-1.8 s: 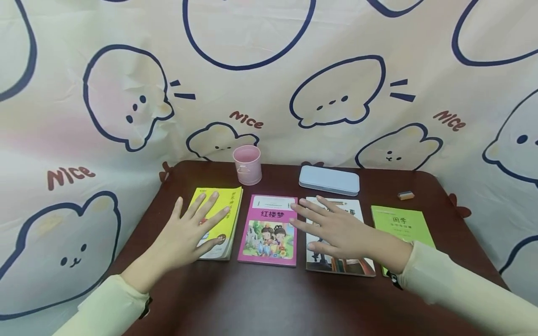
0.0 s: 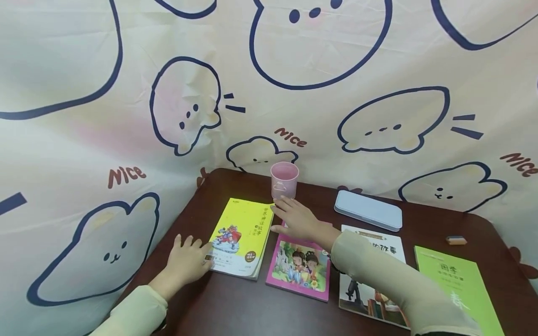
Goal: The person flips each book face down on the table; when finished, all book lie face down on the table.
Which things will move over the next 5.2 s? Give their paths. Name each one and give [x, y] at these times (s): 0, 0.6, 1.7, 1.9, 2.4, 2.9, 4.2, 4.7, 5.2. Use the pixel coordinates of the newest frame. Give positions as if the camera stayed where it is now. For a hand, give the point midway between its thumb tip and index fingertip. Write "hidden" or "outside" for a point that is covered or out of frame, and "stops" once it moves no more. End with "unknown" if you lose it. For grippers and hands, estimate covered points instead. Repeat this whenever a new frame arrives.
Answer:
yellow book: [240, 236] [240, 236] [240, 238] [241, 237] [239, 236] [230, 232] [236, 234] [239, 237] [235, 239]
left hand: [206, 255] [206, 260] [205, 265] [205, 264] [205, 260] [193, 245] [226, 260] [243, 268] [242, 270]
right hand: [266, 219] [258, 213] [265, 212] [264, 210] [263, 209] [257, 209] [242, 195] [238, 206] [233, 208]

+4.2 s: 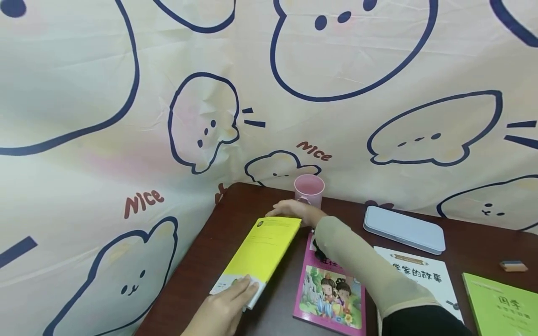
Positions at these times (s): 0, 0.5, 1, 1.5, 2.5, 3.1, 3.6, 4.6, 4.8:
left hand: [250, 291] [268, 300] [267, 301] [261, 301] [268, 306] [272, 303] [296, 283] [313, 283] [314, 285]
right hand: [263, 212] [258, 223] [253, 225] [249, 224] [256, 227] [286, 232] [318, 231] [334, 232] [335, 241]

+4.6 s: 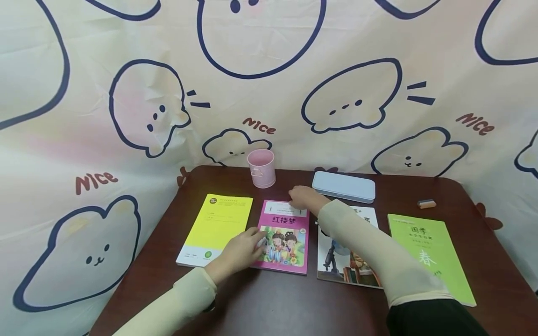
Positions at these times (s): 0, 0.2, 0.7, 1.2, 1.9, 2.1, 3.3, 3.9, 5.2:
pink illustrated book: [282, 235] [282, 235] [282, 235] [281, 235] [283, 236] [282, 236] [280, 235] [274, 231] [250, 218]
left hand: [261, 240] [262, 242] [259, 246] [256, 257] [255, 256] [256, 256] [251, 248] [242, 241] [227, 225]
right hand: [284, 199] [284, 206] [285, 207] [285, 206] [286, 205] [287, 209] [290, 208] [285, 206] [260, 197]

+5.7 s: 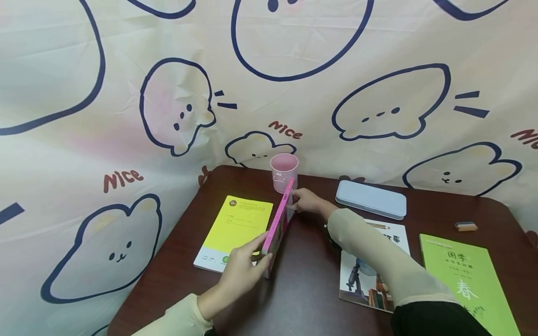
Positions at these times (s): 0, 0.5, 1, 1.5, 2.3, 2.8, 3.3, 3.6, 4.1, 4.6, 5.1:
pink illustrated book: [280, 226] [284, 227] [294, 233] [297, 240] stops
left hand: [266, 244] [271, 249] [285, 264] [297, 270] [303, 273] [305, 271] [304, 277] [306, 280] [297, 285] [297, 279] [296, 280]
right hand: [283, 205] [284, 202] [288, 203] [292, 212] [290, 214] [291, 210] [293, 208] [294, 212] [293, 220] [290, 217] [290, 216]

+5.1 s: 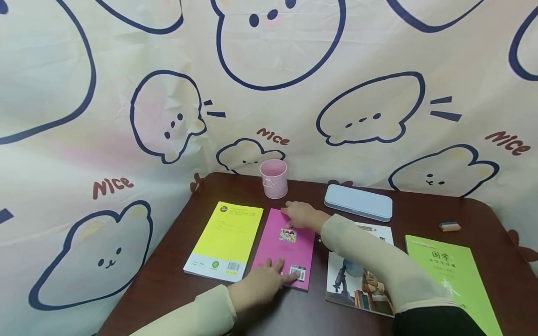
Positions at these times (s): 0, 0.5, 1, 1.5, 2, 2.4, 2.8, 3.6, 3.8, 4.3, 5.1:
left hand: [283, 282] [310, 269] [332, 269] [335, 275] [335, 279] [330, 270] [327, 265] [331, 267] [333, 266] [331, 278] [330, 281]
right hand: [279, 220] [312, 218] [344, 221] [361, 230] [373, 228] [373, 227] [374, 226] [374, 225] [375, 226] [374, 226] [372, 230]

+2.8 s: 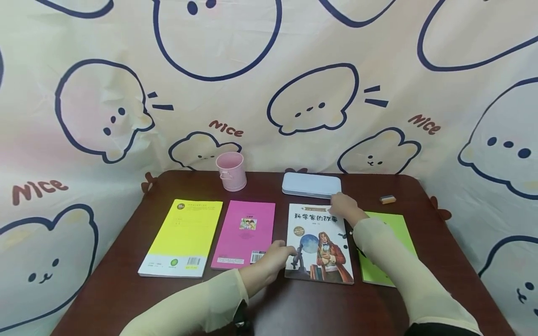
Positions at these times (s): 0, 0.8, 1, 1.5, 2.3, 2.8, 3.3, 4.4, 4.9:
white illustrated book: [318, 242] [317, 243] [317, 244] [317, 243] [317, 244] [309, 237] [296, 233] [312, 230] [315, 240]
left hand: [285, 248] [288, 249] [289, 248] [289, 259] [288, 262] [280, 249] [278, 244] [316, 255] [332, 269]
right hand: [326, 208] [326, 207] [327, 208] [326, 208] [325, 211] [320, 211] [302, 198] [301, 194] unknown

